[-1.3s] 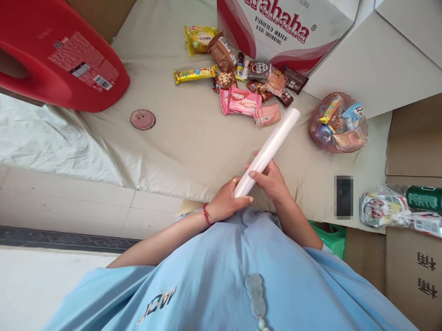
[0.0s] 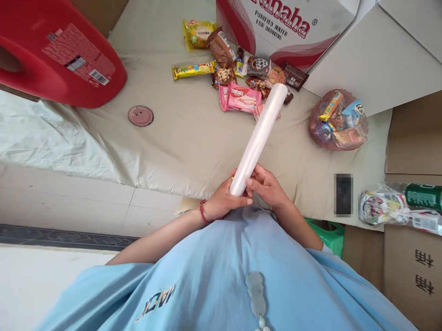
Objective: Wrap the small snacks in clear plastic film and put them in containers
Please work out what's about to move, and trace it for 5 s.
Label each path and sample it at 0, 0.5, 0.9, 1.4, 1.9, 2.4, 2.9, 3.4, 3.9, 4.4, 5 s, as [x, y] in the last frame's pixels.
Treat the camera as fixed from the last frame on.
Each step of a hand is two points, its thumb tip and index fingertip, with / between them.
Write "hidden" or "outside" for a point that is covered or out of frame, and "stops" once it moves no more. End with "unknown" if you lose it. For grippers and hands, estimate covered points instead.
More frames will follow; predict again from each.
roll of clear plastic film: [259, 140] [255, 138] [255, 138] [257, 141] [259, 144] [252, 154] [260, 158] [262, 164] [264, 155] [265, 160] [270, 161]
left hand: [255, 202]/[249, 192] [251, 204]/[247, 194] [253, 201]/[247, 195] [253, 204]/[247, 196] [254, 204]/[247, 197] [238, 189]/[242, 179] [238, 183]/[238, 185] [237, 187]/[253, 199] [247, 188]/[238, 185] [245, 191]/[241, 191] [246, 190]/[246, 187]
right hand: [243, 182]/[238, 173] [241, 187]/[236, 171] [243, 176]/[239, 171] [247, 181]/[236, 174] [246, 180]/[235, 175] [243, 185]/[232, 178] [249, 162]/[246, 158] [264, 171]/[253, 162] [246, 165]/[250, 163] [250, 173]/[252, 166] [256, 173]/[257, 164]

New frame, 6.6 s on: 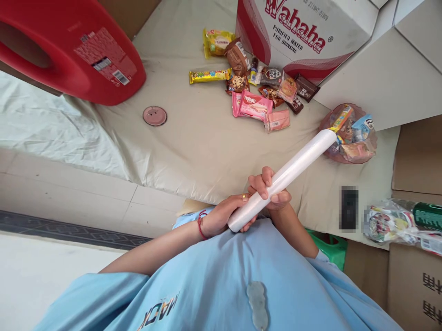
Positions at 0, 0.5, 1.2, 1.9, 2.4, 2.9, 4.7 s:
roll of clear plastic film: [282, 180] [283, 173] [254, 153] [252, 148] [250, 148] [262, 163] [257, 176]
left hand: [254, 199]/[253, 214] [259, 208]/[251, 206] [250, 204]/[244, 194] [249, 201]/[244, 186] [244, 200]/[240, 187] [239, 201]/[232, 191] [232, 210]/[225, 204]
right hand: [272, 199]/[267, 185] [269, 198]/[265, 181] [239, 187]/[230, 173] [232, 189]/[230, 170] [243, 184]/[237, 166] [303, 133]/[284, 134] [301, 152]/[291, 137]

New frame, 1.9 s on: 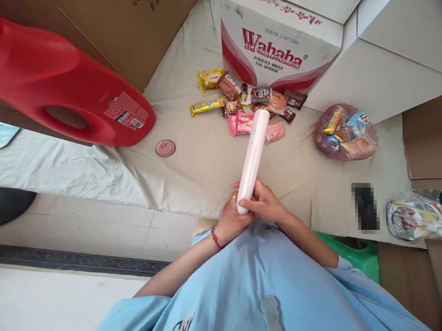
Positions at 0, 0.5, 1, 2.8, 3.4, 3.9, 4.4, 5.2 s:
roll of clear plastic film: [253, 162] [251, 163] [264, 175] [261, 188] [265, 181] [268, 181] [253, 182] [226, 180]
left hand: [258, 213]/[251, 199] [253, 213]/[248, 200] [248, 214]/[241, 205] [243, 224]/[236, 218] [244, 220]/[241, 213] [240, 213]/[240, 208] [245, 230]/[240, 219] [228, 225]/[220, 220]
right hand: [239, 204]/[235, 185] [248, 198]/[241, 181] [291, 145]/[278, 147] [294, 161]/[284, 148] [283, 164]/[279, 154] [275, 163]/[279, 157] [265, 173]/[262, 157] [224, 155]/[225, 162]

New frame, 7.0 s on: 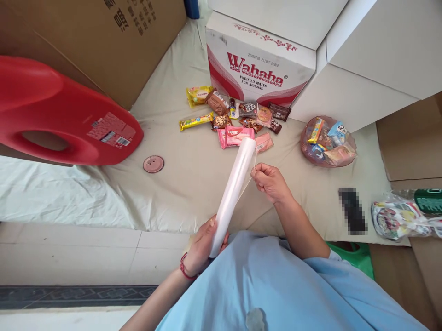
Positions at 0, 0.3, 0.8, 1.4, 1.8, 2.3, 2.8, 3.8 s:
roll of clear plastic film: [232, 197] [235, 188] [239, 188] [239, 182] [246, 191] [211, 202] [99, 209] hidden
left hand: [219, 218]/[225, 233] [223, 208]/[230, 224] [224, 209]/[236, 219] [227, 200]/[240, 207] [237, 195]/[242, 198] [225, 194]/[216, 194] [136, 200]/[126, 200] [192, 94]/[187, 78]
right hand: [251, 173]/[255, 176] [249, 172]/[247, 184] [247, 179]/[252, 187] [245, 188]/[250, 196] [248, 194]/[250, 202] [249, 198]/[255, 208] [235, 195]/[239, 201] [236, 199]/[238, 205]

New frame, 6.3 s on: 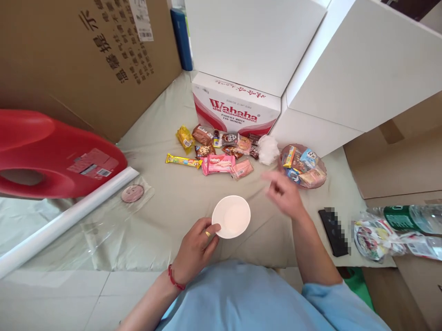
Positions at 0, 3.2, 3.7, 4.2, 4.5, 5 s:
white paper bowl: [231, 217] [353, 145] hidden hidden hidden hidden
right hand: [264, 190]/[261, 177] [351, 150]/[349, 151] unknown

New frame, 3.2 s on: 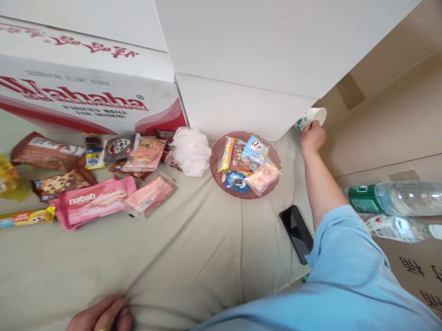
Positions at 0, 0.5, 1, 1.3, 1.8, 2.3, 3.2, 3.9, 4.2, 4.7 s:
crinkled clear plastic cover: hidden hidden hidden hidden [188, 154] [167, 184] [139, 283] [163, 278] [164, 275] [164, 266]

